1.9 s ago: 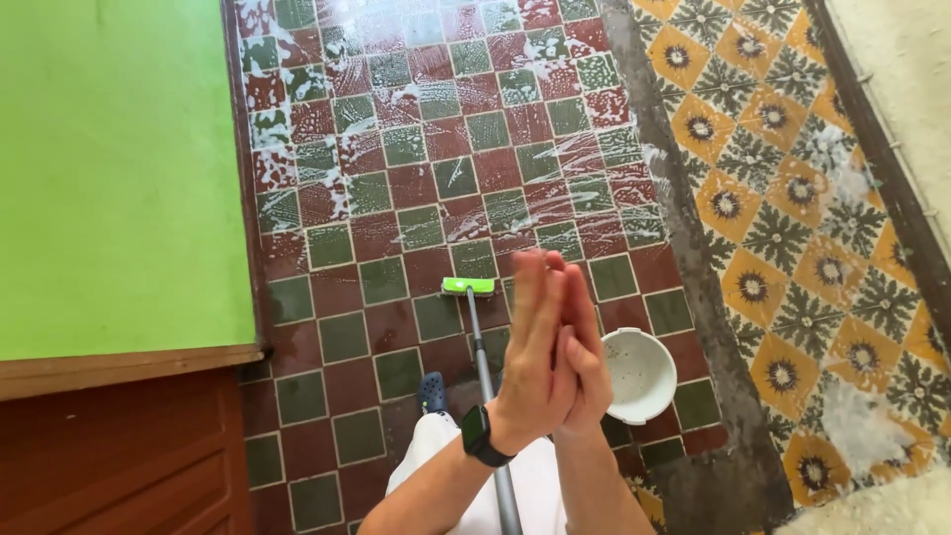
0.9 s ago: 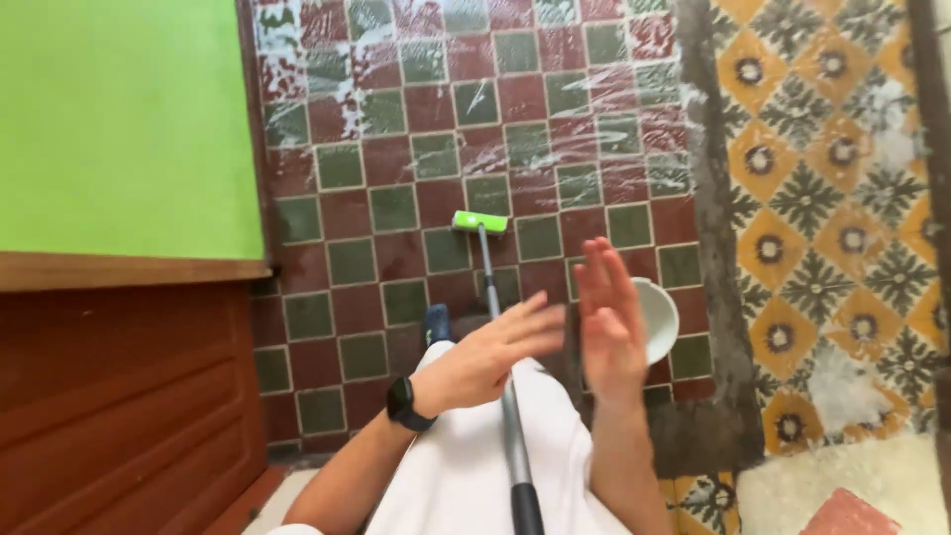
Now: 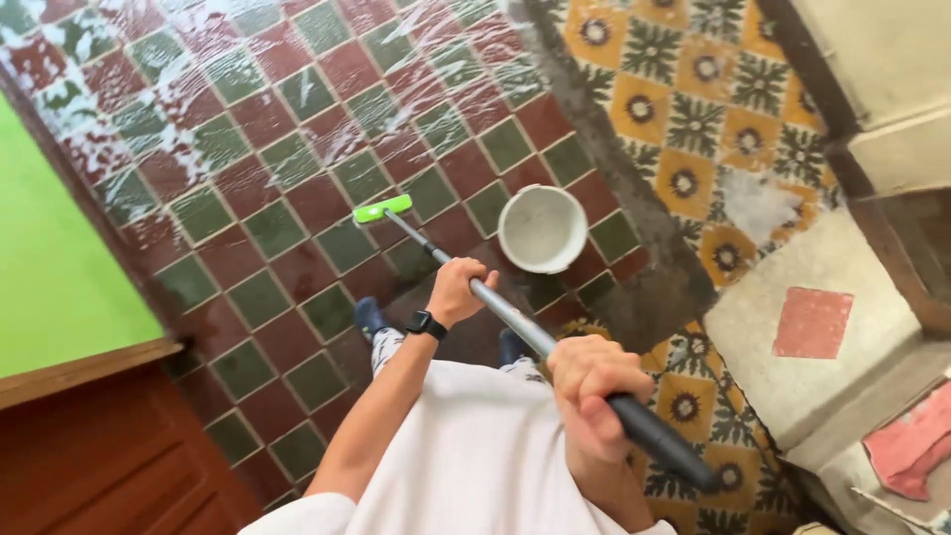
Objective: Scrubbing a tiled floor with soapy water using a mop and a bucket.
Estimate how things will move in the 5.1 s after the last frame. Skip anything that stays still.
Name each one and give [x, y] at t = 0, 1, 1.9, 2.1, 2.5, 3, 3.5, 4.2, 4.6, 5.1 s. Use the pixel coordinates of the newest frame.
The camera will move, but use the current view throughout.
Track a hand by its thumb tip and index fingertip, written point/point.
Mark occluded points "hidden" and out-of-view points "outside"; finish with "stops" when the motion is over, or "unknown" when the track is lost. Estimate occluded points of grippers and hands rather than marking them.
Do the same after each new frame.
green-headed mop with gray handle: [478, 288] [783, 393] [543, 390] [512, 414] outside outside outside [274, 433] [482, 315] [469, 319]
white plastic bucket: [542, 229] [555, 236] [351, 284] stops
left hand: [496, 276]/[471, 289] [638, 339]/[628, 340] [495, 314]/[494, 313] [469, 313]/[463, 321] [466, 322]/[464, 344] [272, 312]/[277, 327] [223, 298]/[230, 313] [425, 282]/[425, 286] [447, 279]/[448, 301] [441, 286]/[438, 303]
right hand: [586, 406]/[591, 415] [801, 481]/[761, 467] [626, 406]/[633, 405] [575, 434]/[592, 431] [694, 527]/[688, 494] [287, 498]/[323, 469] [125, 454]/[171, 431] [596, 354]/[583, 346] [593, 339]/[603, 344] [503, 343]/[532, 347]

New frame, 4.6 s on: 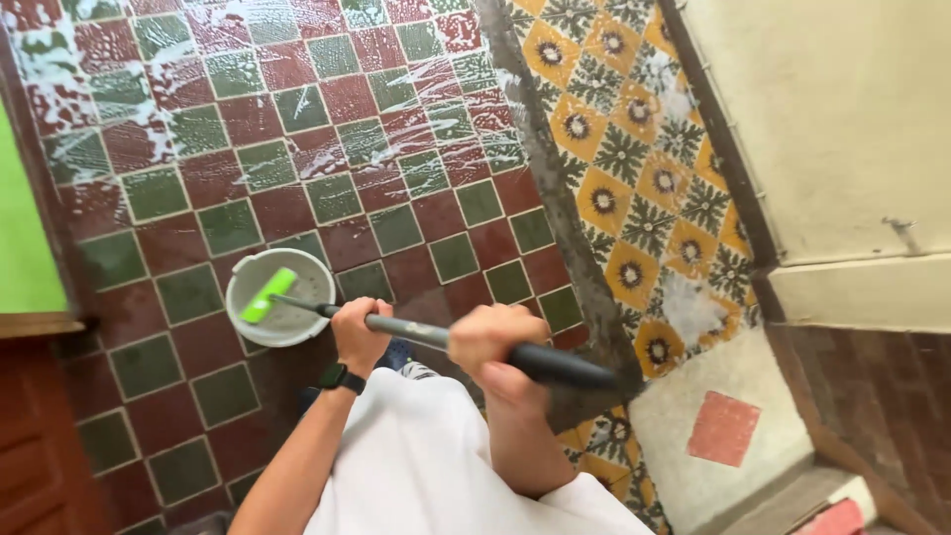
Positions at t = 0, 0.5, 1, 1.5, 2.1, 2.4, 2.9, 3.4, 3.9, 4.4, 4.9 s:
green-headed mop with gray handle: [371, 321] [362, 330] [300, 309] [174, 300] [303, 290] [363, 302] [371, 323] [221, 333] [96, 309] [15, 236] outside
left hand: [377, 303]/[372, 326] [372, 311]/[364, 327] [324, 290]/[314, 309] [181, 277]/[182, 299] [312, 273]/[313, 293] [364, 287]/[359, 306] [374, 300]/[369, 315] [263, 287]/[264, 306] [183, 282]/[180, 298] [138, 237]/[134, 251] [117, 219]/[118, 237]
right hand: [477, 372]/[489, 381] [400, 365]/[429, 376] [452, 390]/[481, 384] [246, 331]/[274, 334] [413, 320]/[444, 332] [427, 321]/[451, 334] [421, 360]/[450, 364] [348, 395]/[379, 379] [103, 298]/[143, 310] outside outside

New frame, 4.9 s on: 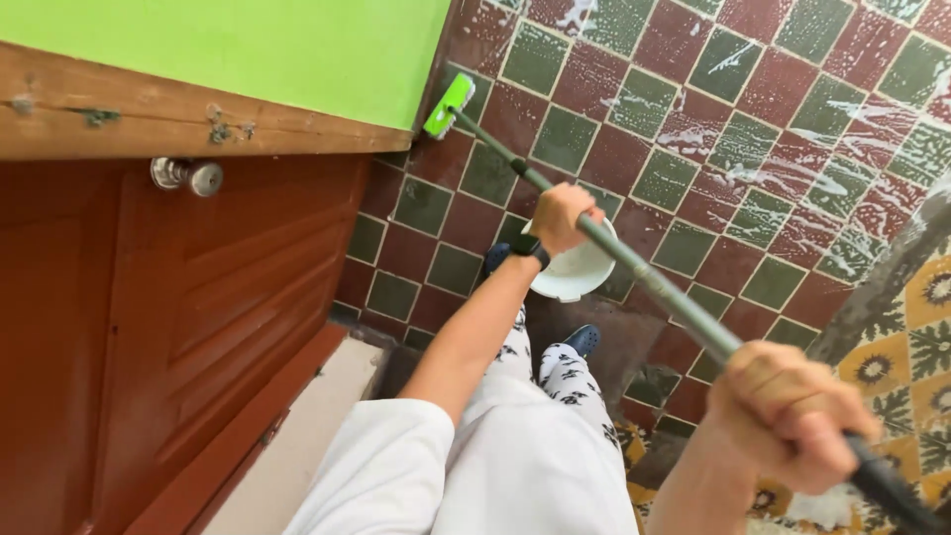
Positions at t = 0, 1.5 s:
green-headed mop with gray handle: [582, 221] [559, 366]
left hand: [595, 209]/[581, 223] [553, 301]/[542, 307]
right hand: [804, 425]/[787, 445] outside

